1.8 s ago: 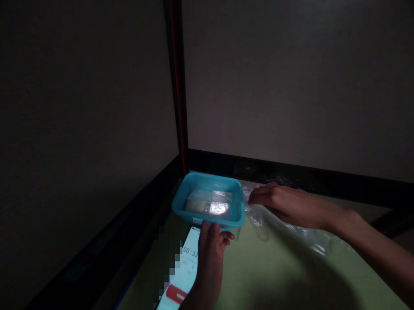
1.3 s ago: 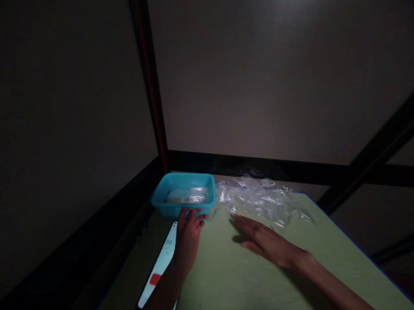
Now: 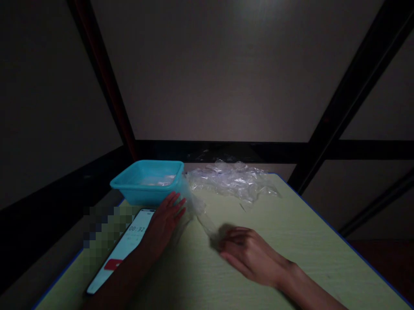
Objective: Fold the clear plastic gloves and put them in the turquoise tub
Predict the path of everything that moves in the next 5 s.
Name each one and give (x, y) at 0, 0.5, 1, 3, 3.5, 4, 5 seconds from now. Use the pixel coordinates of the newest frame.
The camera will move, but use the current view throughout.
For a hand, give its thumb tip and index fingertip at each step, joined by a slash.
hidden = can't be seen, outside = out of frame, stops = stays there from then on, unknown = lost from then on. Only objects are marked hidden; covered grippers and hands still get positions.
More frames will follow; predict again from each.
clear plastic glove: (196, 214) (196, 219) (218, 247) (229, 243) (234, 248) (234, 250) (221, 230)
left hand: (177, 204)/(176, 194) (177, 207)/(174, 195) (199, 223)/(194, 207) (192, 222)/(197, 218) (202, 225)/(199, 228) (203, 232)/(194, 228) unknown
right hand: (219, 255)/(218, 256) (216, 269)/(206, 242) (228, 252)/(234, 265) (251, 213)/(251, 200) (249, 210)/(251, 210) (247, 208)/(242, 213) (210, 276)/(199, 242)

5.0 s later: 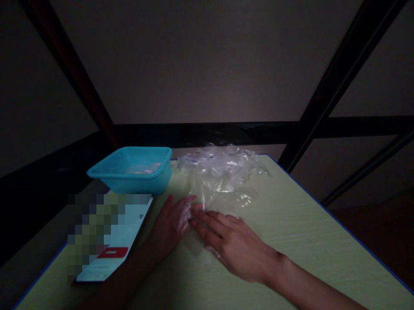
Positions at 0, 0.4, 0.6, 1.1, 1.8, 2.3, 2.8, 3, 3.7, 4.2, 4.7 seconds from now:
clear plastic glove: (208, 211) (210, 222) (213, 228) (216, 227) (221, 227) (223, 226) (223, 226) (223, 226) (222, 227) stops
right hand: (202, 253)/(190, 224) (210, 277)/(196, 241) (222, 232)/(212, 203) (232, 246)/(225, 204) (264, 273)/(257, 277) (263, 269)/(254, 281) (264, 267)/(255, 278) (257, 255)/(252, 262) (243, 224)/(234, 223) (242, 224)/(235, 223) (238, 222)/(232, 220)

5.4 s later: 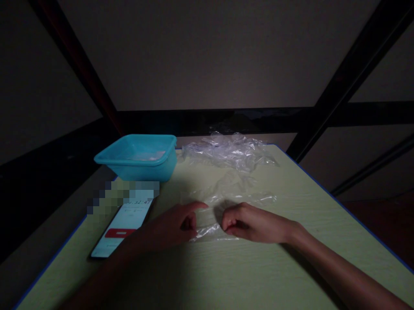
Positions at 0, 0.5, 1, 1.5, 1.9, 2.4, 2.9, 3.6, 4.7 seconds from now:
clear plastic glove: (220, 208) (219, 208) (220, 209) (224, 208) (238, 223) (244, 234) stops
left hand: (195, 232)/(207, 210) (186, 238)/(202, 210) (197, 215)/(207, 204) (215, 238)/(225, 217) (216, 248)/(230, 224) (222, 246)/(229, 223) (221, 238)/(227, 221) (231, 238)/(231, 214) (223, 223)/(228, 216)
right hand: (231, 231)/(231, 241) (231, 240)/(232, 244) (229, 241)/(226, 244) (228, 221)/(230, 228) (242, 195)/(244, 201) (243, 184)/(243, 177) (241, 183)/(242, 172) (238, 186)/(244, 174) (240, 192)/(240, 186)

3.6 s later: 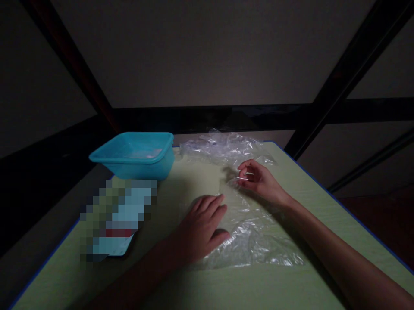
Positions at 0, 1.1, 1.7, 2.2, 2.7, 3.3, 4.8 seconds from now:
clear plastic glove: (241, 229) (240, 230) (239, 232) (241, 242) (253, 248) (250, 245) (233, 233)
left hand: (228, 235)/(229, 211) (220, 220)/(225, 213) (209, 213)/(217, 211) (216, 230)/(225, 233) (231, 267)/(245, 268) (214, 228)/(225, 210) (193, 223)/(207, 219)
right hand: (236, 183)/(241, 171) (237, 189)/(237, 183) (244, 186)/(250, 190) (238, 185)/(238, 189) (224, 198)/(216, 196) (229, 191)/(219, 188) (262, 226)/(271, 230)

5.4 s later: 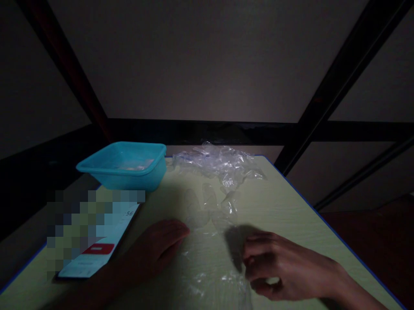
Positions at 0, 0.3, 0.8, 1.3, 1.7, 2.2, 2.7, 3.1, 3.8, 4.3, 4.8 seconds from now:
clear plastic glove: (213, 250) (212, 252) (211, 256) (212, 255) (212, 247) (218, 244) (217, 252) (215, 252) (211, 252) (210, 251) (212, 233)
left hand: (177, 237)/(191, 232) (179, 238)/(190, 233) (180, 238)/(190, 234) (179, 237)/(190, 232) (180, 287)/(197, 246) (192, 261)/(201, 256) (192, 266)/(201, 268) (195, 281)/(203, 278) (184, 260)/(192, 255) (185, 252)/(193, 256) (180, 243)/(187, 249)
right hand: (253, 284)/(260, 290) outside outside (255, 306)/outside (254, 254)/(258, 259) (250, 288)/(234, 247) (238, 251)/(230, 247) (239, 258)/(226, 253) (239, 260)/(227, 254) (239, 263)/(227, 260) (236, 250)/(232, 254)

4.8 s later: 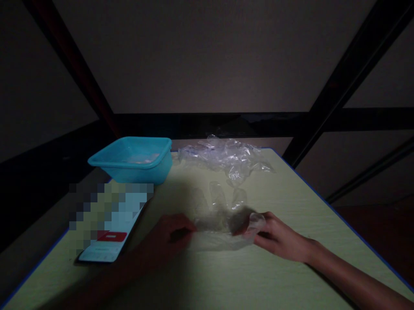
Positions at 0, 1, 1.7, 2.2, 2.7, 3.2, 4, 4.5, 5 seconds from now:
clear plastic glove: (220, 224) (221, 211) stops
left hand: (188, 233)/(195, 239) (195, 238)/(198, 218) (196, 228)/(197, 212) (198, 230)/(197, 209) (198, 230)/(199, 210) (198, 229)/(199, 211) (194, 229)/(198, 213) (193, 226)/(198, 214) (211, 267)/(218, 221)
right hand: (244, 240)/(240, 244) (240, 218)/(238, 220) (240, 219)/(242, 214) (241, 218)/(239, 206) (240, 218)/(238, 207) (241, 218)/(238, 207) (241, 217)/(238, 203) (245, 212)/(243, 198) (249, 266)/(228, 217)

